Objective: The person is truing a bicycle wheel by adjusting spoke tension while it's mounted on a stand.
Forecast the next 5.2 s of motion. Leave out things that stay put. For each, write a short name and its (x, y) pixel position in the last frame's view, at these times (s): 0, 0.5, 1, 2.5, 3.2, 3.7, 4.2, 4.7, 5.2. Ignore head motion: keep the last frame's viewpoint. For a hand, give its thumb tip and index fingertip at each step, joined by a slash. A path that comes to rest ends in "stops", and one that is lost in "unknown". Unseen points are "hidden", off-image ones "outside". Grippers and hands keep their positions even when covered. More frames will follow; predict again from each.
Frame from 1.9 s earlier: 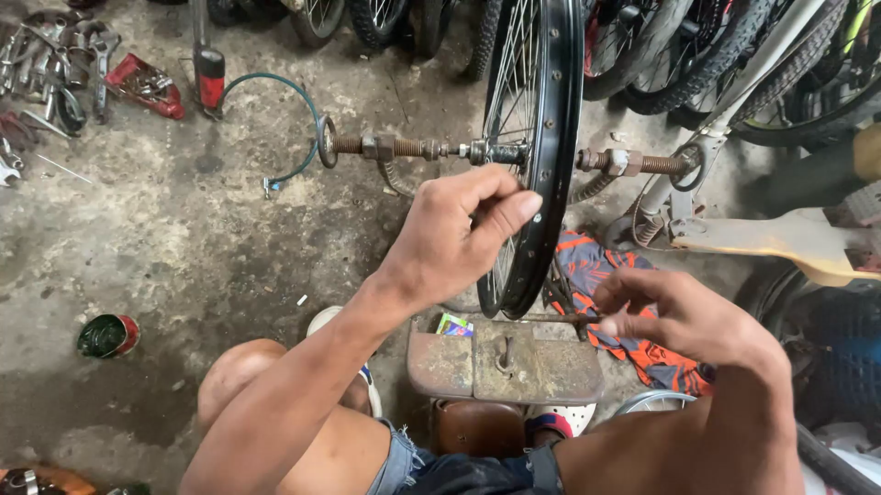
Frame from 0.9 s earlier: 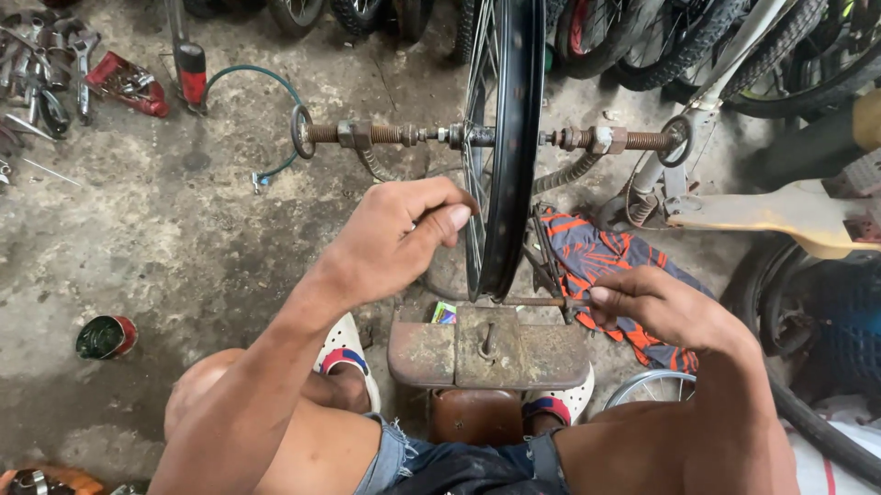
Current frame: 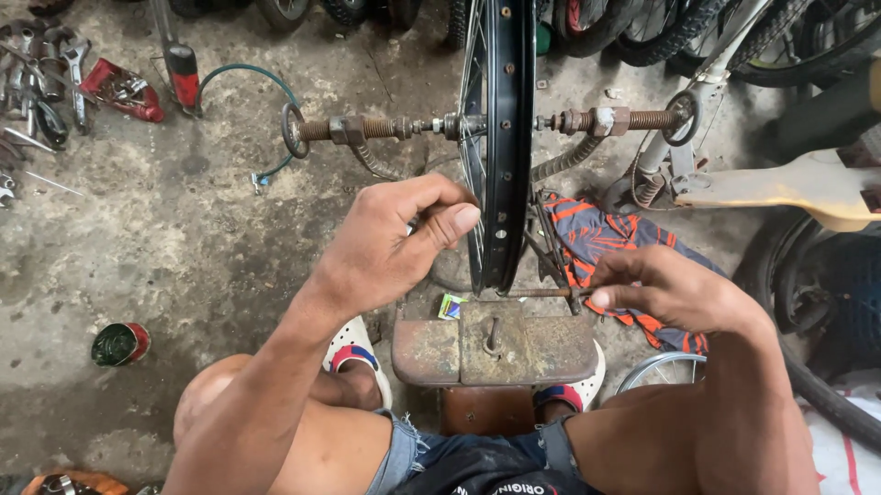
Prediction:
black-rimmed bicycle wheel: (498, 127) (495, 128) (496, 130) (512, 114) stops
rusty clamp screw with ring handle: (332, 131) (332, 131) (332, 131) (332, 131) (346, 112) (340, 106) (346, 118) stops
right hand: (595, 302)/(595, 302) (588, 306)/(594, 304) (590, 305)/(591, 303) (820, 103)/(783, 134) (689, 101)/(693, 103) (685, 102)/(686, 111) (659, 59)/(671, 121) (662, 110)/(660, 125) (679, 76)/(667, 94)

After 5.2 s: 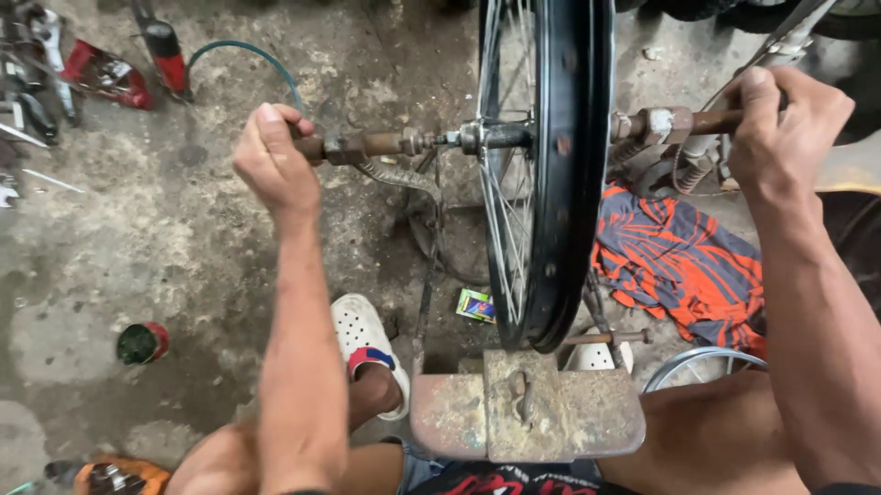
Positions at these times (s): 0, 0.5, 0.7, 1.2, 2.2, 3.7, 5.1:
black-rimmed bicycle wheel: (548, 136) (548, 136) (548, 136) (548, 136) (548, 136) (515, 149) (524, 171)
rusty clamp screw with ring handle: (332, 148) (323, 161) (322, 165) (327, 152) (325, 141) (318, 161) (318, 161)
left hand: (266, 108)/(300, 120) (264, 121)/(297, 126) (263, 124)/(296, 130) (294, 133)/(314, 162) (282, 118)/(304, 138) (502, 372)/(484, 347) (484, 297)/(479, 285)
right hand: (756, 79)/(735, 96) (747, 85)/(740, 101) (749, 94)/(749, 94) (724, 64)/(717, 113) (746, 62)/(737, 106) (647, 276)/(650, 241) (627, 274)/(628, 246)

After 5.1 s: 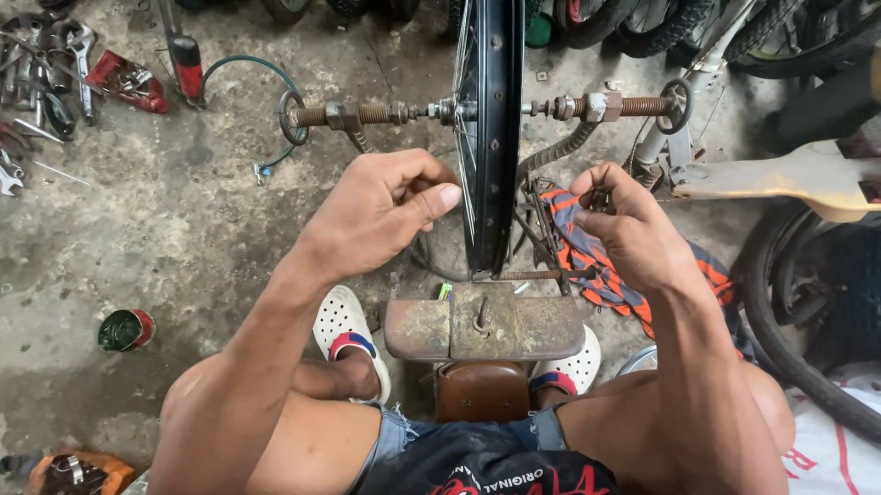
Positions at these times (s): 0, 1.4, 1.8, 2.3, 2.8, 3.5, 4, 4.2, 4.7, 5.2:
black-rimmed bicycle wheel: (489, 113) (480, 110) (480, 110) (480, 110) (481, 118) (459, 108) (457, 98) (451, 94) (438, 92) (429, 87)
round metal spoke wrench: (597, 201) (490, 268) (484, 265) (471, 232) (436, 235) (457, 237) (472, 238) (471, 236) (478, 240) (472, 253)
left hand: (454, 196)/(451, 197) (479, 250)/(490, 265) (475, 265)/(492, 255) (451, 241)/(458, 214) (432, 229)/(436, 219) (452, 244)/(463, 239) (449, 241)/(461, 245) (455, 227)/(458, 224) (466, 233)/(463, 230) (466, 246)/(458, 243)
right hand: (577, 219)/(576, 194) (530, 262)/(520, 252) (524, 257)/(508, 242) (546, 243)/(543, 235) (503, 245)/(492, 241) (480, 237)/(482, 242) (487, 228)/(489, 234) (491, 227)/(487, 230) (498, 230)/(488, 231) (499, 228)/(493, 231)

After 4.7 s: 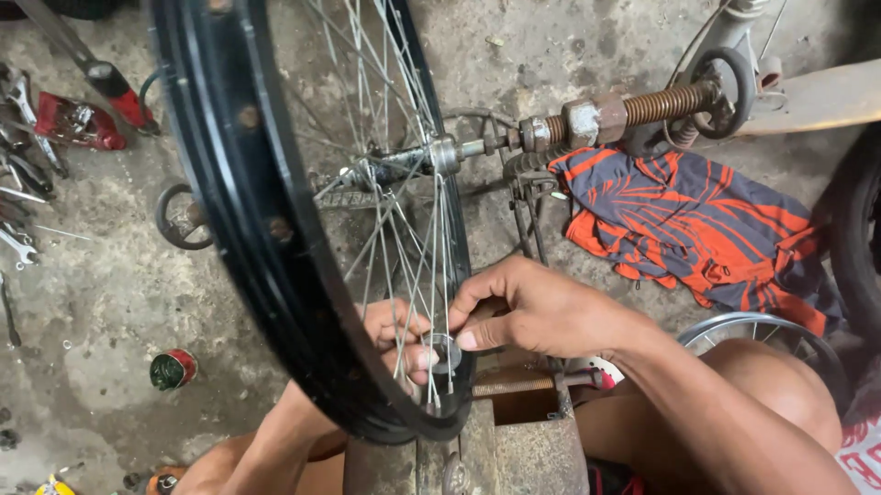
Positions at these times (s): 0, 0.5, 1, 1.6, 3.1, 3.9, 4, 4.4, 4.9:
black-rimmed bicycle wheel: (337, 173) (319, 177) (341, 177) (422, 172) (416, 227) (436, 218) (441, 217) (455, 213) (461, 194)
round metal spoke wrench: (440, 352) (439, 357) (444, 352) hidden (428, 402) (452, 379) (460, 378) (458, 369) (446, 390)
left hand: (422, 352)/(422, 334) (430, 351)/(422, 342) (440, 353)/(432, 343) (425, 346)/(438, 346) (421, 391)/(413, 366) (458, 377)/(431, 379) (461, 372)/(437, 373) (453, 358)/(448, 358) (425, 387)/(434, 369)
right hand: (462, 347)/(453, 338) (461, 347)/(458, 340) (463, 357)/(456, 342) (461, 372)/(441, 347) (440, 392)/(447, 364) (474, 383)/(467, 366) (474, 388)/(470, 366) (479, 375)/(483, 368) (488, 354)/(493, 326)

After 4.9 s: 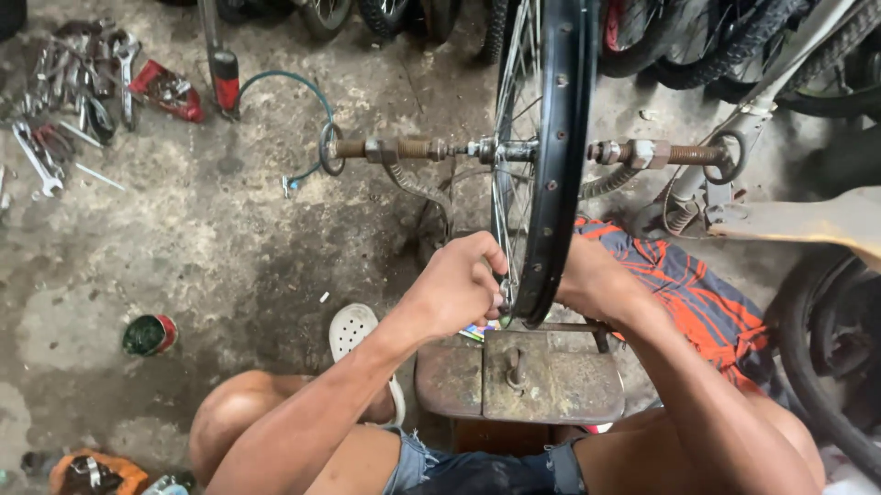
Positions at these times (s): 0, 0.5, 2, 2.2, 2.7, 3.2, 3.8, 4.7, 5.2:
black-rimmed bicycle wheel: (542, 151) (531, 149) (522, 145) (517, 142) (517, 144) (527, 145) (528, 148) (534, 151) (531, 161)
left hand: (486, 289)/(496, 275) (504, 292)/(512, 280) (516, 285)/(495, 287) (498, 284)/(497, 284) (503, 299)/(522, 286) (508, 289)/(516, 292) (500, 289)/(494, 288) (499, 293)/(508, 287) (503, 299)/(499, 293)
right hand: (530, 288)/(534, 271) (529, 291)/(532, 284) (513, 266)/(507, 207) (514, 258)/(510, 211) (518, 260)/(515, 204) (509, 261)/(507, 235) (511, 258)/(509, 224) (508, 245)/(516, 245) (505, 261)/(512, 271)

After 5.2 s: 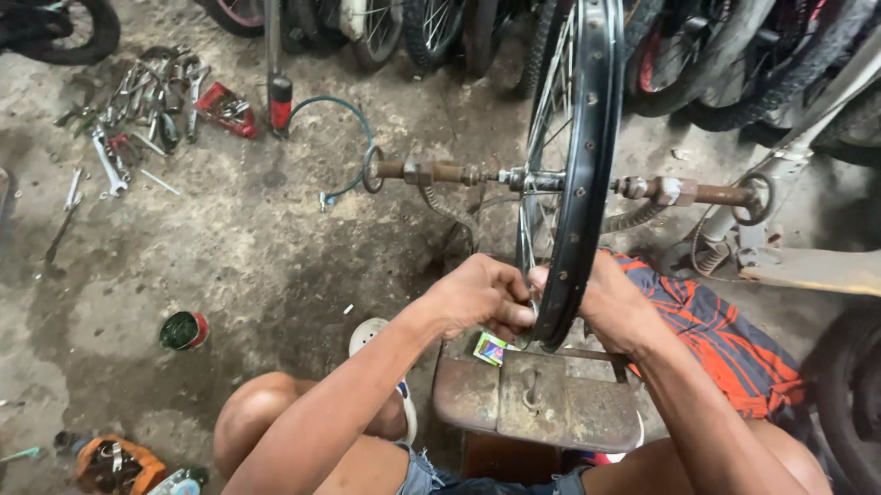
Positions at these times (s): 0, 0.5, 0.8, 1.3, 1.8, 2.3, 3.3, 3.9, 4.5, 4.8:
left hand: (530, 313)/(527, 307) (541, 308)/(555, 304) (540, 303)/(537, 305) (532, 312)/(519, 308) (544, 305)/(511, 308) (524, 304)/(538, 300) (526, 308)/(530, 306) (543, 307)/(530, 306) (517, 307)/(536, 301) (536, 312)/(542, 311)
right hand: (537, 276)/(542, 286) (549, 263)/(547, 261) (544, 265)/(545, 268) (534, 273)/(536, 258) (531, 271)/(533, 275) (542, 274)/(542, 230) (541, 268)/(540, 256) (540, 279)/(539, 245) (544, 277)/(544, 241) (538, 265)/(545, 261)

